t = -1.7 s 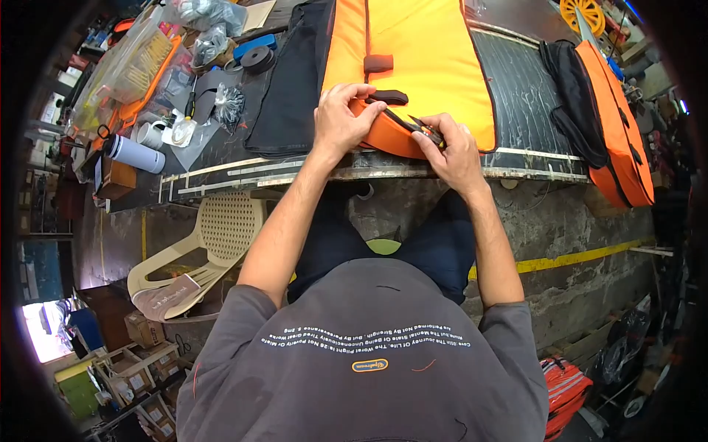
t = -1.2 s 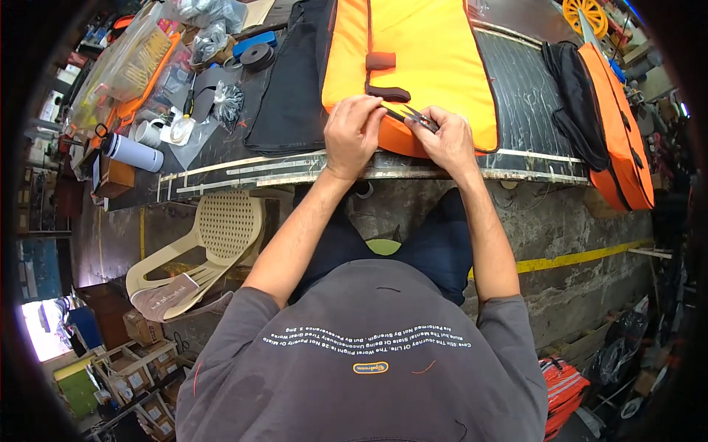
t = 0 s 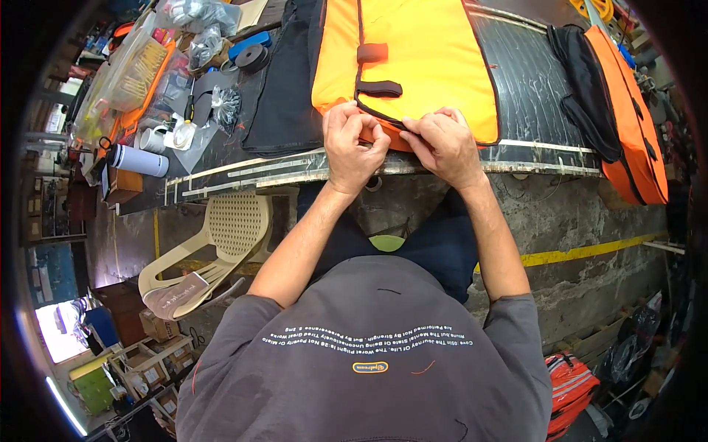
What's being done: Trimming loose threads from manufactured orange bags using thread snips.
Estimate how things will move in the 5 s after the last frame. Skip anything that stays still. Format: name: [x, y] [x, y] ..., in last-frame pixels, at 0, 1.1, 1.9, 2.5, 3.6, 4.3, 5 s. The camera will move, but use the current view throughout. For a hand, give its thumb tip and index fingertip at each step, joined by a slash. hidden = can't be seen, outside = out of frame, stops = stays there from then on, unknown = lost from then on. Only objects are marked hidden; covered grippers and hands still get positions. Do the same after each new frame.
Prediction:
small black thread snips: hidden hidden hidden hidden hidden [459, 146] [486, 152]
left hand: [374, 128]/[371, 124] [375, 124]/[371, 120] [374, 126]/[371, 121] [374, 125]/[371, 121] [374, 130]/[369, 126] [369, 119]/[365, 117] [397, 147]/[392, 138]
right hand: [404, 134]/[408, 123] [402, 131]/[401, 120] [401, 132]/[403, 123] [396, 130]/[401, 123] [395, 130]/[398, 118] [445, 141]/[454, 132] [472, 140]/[473, 140]

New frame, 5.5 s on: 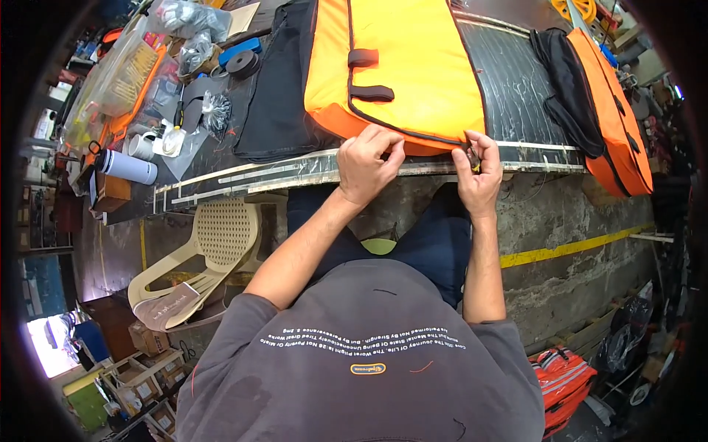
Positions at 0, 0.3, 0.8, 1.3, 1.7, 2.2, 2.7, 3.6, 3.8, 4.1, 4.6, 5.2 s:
small black thread snips: [472, 157] hidden hidden hidden hidden hidden hidden [455, 161] [452, 158] [449, 151] [448, 153] [478, 164]
left hand: [398, 142]/[398, 137] [400, 142]/[400, 138] [400, 145]/[402, 140] [400, 145]/[403, 140] [399, 144]/[400, 140] [399, 144]/[399, 142] [407, 151]/[406, 150] [421, 128]/[428, 126] [421, 131]/[426, 128] [424, 133]/[427, 128] [425, 133]/[425, 129] [443, 134]/[445, 130]
right hand: [455, 147]/[465, 136] [433, 150]/[436, 138] [424, 147]/[422, 132] [424, 144]/[422, 131] [421, 145]/[419, 131] [421, 143]/[417, 130] [421, 144]/[420, 131] [445, 152]/[452, 154] [442, 149]/[449, 149] [439, 145]/[448, 145] [439, 146]/[448, 148] [466, 154]/[474, 157]

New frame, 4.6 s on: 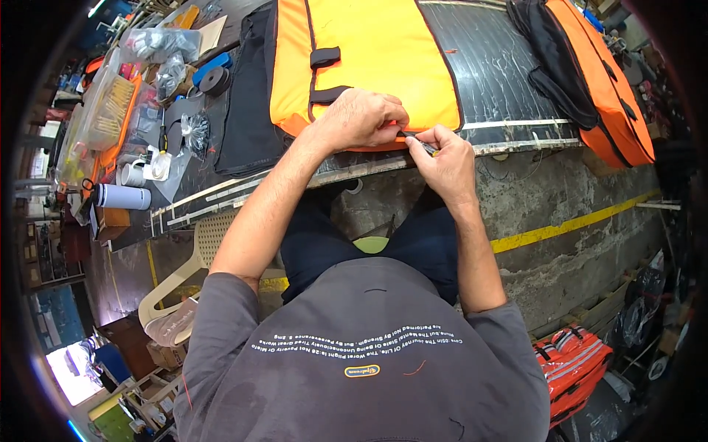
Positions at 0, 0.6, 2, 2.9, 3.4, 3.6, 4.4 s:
small black thread snips: [421, 144] [456, 151] [473, 123] [473, 103] [466, 101] [466, 100] [461, 98]
left hand: [394, 127]/[394, 122] [415, 124]/[417, 120] [449, 109]/[442, 109] [447, 87]/[441, 83] [443, 83]/[435, 90] stops
right hand: [411, 139]/[422, 138] [442, 143]/[452, 145] [467, 122]/[475, 118] [468, 104]/[476, 99] [462, 100]/[469, 97] stops

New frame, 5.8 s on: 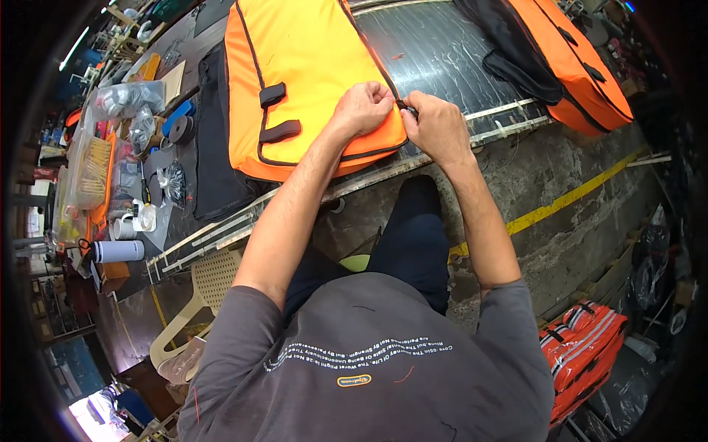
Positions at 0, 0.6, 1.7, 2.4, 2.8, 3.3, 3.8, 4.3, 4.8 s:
orange bag with black trim and two tabs: [308, 76] [307, 76] [291, 106] [285, 108] stops
small black thread snips: [408, 109] [404, 107] [380, 180] [375, 133] [364, 129] [380, 114] [371, 118] [364, 113] [374, 114]
left hand: [390, 98]/[385, 102] [391, 98]/[384, 102] [349, 126]/[345, 110] [350, 116]/[349, 122] [352, 115]/[351, 121] [351, 109]/[349, 105] [347, 107]/[346, 112] stops
right hand: [405, 110]/[410, 104] [404, 109]/[411, 106] [362, 177]/[367, 180] [365, 133]/[376, 125] [360, 131]/[370, 126] [361, 114]/[366, 116] [362, 121]/[373, 111] [358, 115]/[369, 106] [365, 116]/[378, 104]

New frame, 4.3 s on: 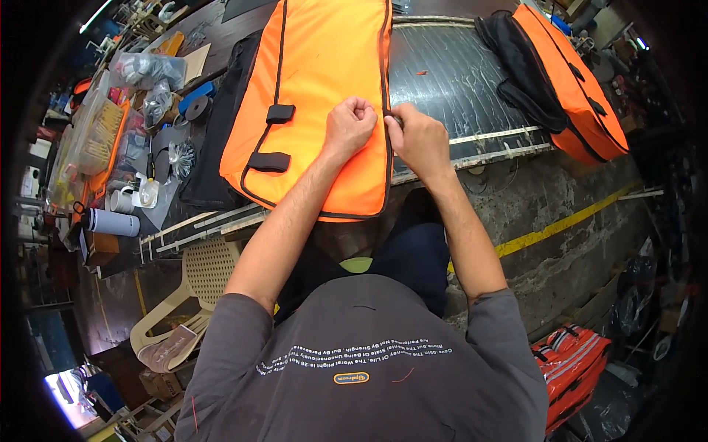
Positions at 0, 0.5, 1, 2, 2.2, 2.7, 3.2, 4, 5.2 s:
orange bag with black trim and two tabs: [319, 99] [318, 99] [321, 99] [321, 98] [321, 99] [322, 99] [317, 119] stops
small black thread snips: [395, 118] [404, 121] [393, 118] [397, 111] [392, 110] [403, 93] [393, 136] [397, 138] [386, 134]
left hand: [374, 109]/[372, 113] [376, 109]/[373, 112] [378, 108]/[377, 112] [377, 100]/[377, 106] [378, 101]/[377, 104] [373, 89]/[373, 84] [374, 142]/[368, 117] [372, 137]/[370, 126] [368, 116]/[368, 122]
right hand: [390, 119]/[400, 113] [396, 121]/[408, 113] [390, 120]/[399, 119] [392, 114]/[399, 109] [389, 115]/[398, 113] [386, 91]/[390, 96] [377, 138]/[374, 135] [378, 138]/[375, 138] [381, 134]/[390, 130]

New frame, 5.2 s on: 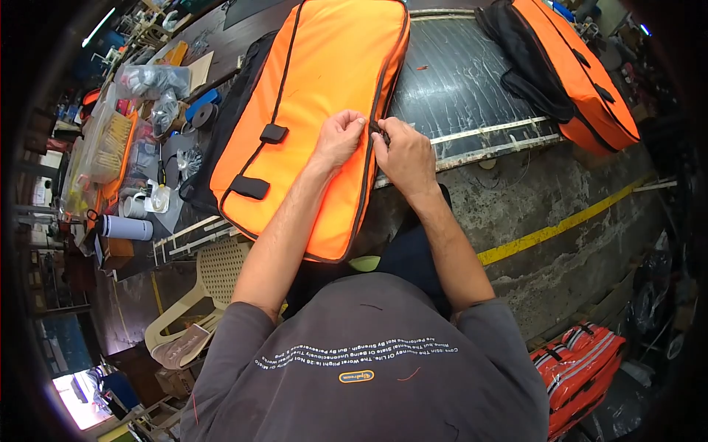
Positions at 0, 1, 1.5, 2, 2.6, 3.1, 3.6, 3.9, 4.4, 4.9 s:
small black thread snips: [381, 133] [399, 139] [398, 149] [401, 150] [404, 151] [391, 145] [380, 142] [372, 139] [501, 185] [477, 176]
left hand: [364, 115]/[365, 121] [364, 122]/[362, 119] [360, 122]/[362, 129] [364, 122]/[367, 130] [362, 128]/[360, 131] [363, 132]/[360, 132] [363, 131]/[364, 136] [361, 131]/[361, 136] [417, 166]/[411, 147] [363, 242]/[379, 223]
right hand: [376, 132]/[384, 127] [382, 137]/[396, 126] [385, 145]/[397, 134] [373, 141]/[380, 137] [395, 150]/[407, 140] [381, 144]/[391, 134] [375, 142]/[382, 140] [371, 143]/[380, 143] [491, 176]/[501, 173] [469, 166]/[469, 165]

